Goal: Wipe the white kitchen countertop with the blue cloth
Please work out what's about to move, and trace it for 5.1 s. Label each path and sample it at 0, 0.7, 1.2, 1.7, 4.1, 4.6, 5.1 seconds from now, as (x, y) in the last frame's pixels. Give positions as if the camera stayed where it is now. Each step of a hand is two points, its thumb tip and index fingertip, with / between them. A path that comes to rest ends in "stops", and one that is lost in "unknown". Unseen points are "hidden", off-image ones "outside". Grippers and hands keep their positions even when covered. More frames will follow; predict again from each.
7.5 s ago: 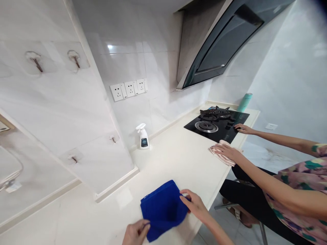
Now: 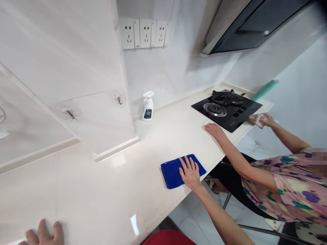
blue cloth: (182, 171) (165, 200) (118, 232) (98, 217) (74, 156) (68, 173) (89, 189)
right hand: (181, 169)/(181, 159) (164, 201)/(163, 184) (115, 240)/(112, 214) (96, 225)/(94, 205) unknown

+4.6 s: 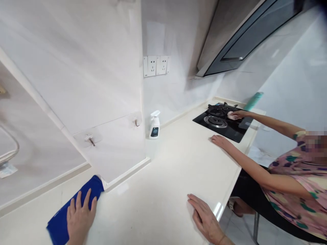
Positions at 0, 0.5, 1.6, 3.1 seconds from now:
blue cloth: (75, 211) (102, 232) (136, 238) (142, 184)
left hand: (94, 200)/(87, 191) (115, 236)/(106, 221) (132, 244)/(133, 225) (150, 179)/(150, 169)

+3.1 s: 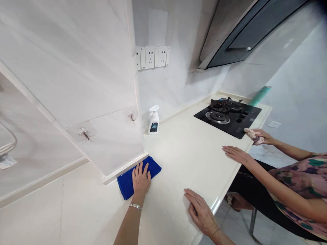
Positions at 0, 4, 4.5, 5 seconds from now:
blue cloth: (139, 177) (153, 149) (171, 179) (147, 199)
right hand: (192, 206)/(185, 195) (147, 149)/(142, 144) (161, 180)/(153, 172) (135, 207)/(126, 196)

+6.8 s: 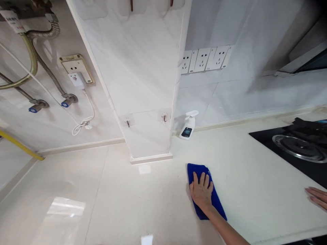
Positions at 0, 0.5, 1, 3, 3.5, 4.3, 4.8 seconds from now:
blue cloth: (205, 193) (165, 188) (159, 193) (126, 159) (125, 162) (132, 208) (148, 223)
right hand: (194, 183)/(195, 173) (153, 187)/(152, 174) (168, 208)/(161, 193) unknown

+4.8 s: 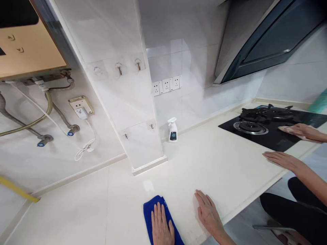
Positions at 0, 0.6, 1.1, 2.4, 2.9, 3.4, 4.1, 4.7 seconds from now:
blue cloth: (162, 223) (139, 239) outside (110, 203) (109, 182) (113, 186) (125, 207) (127, 210)

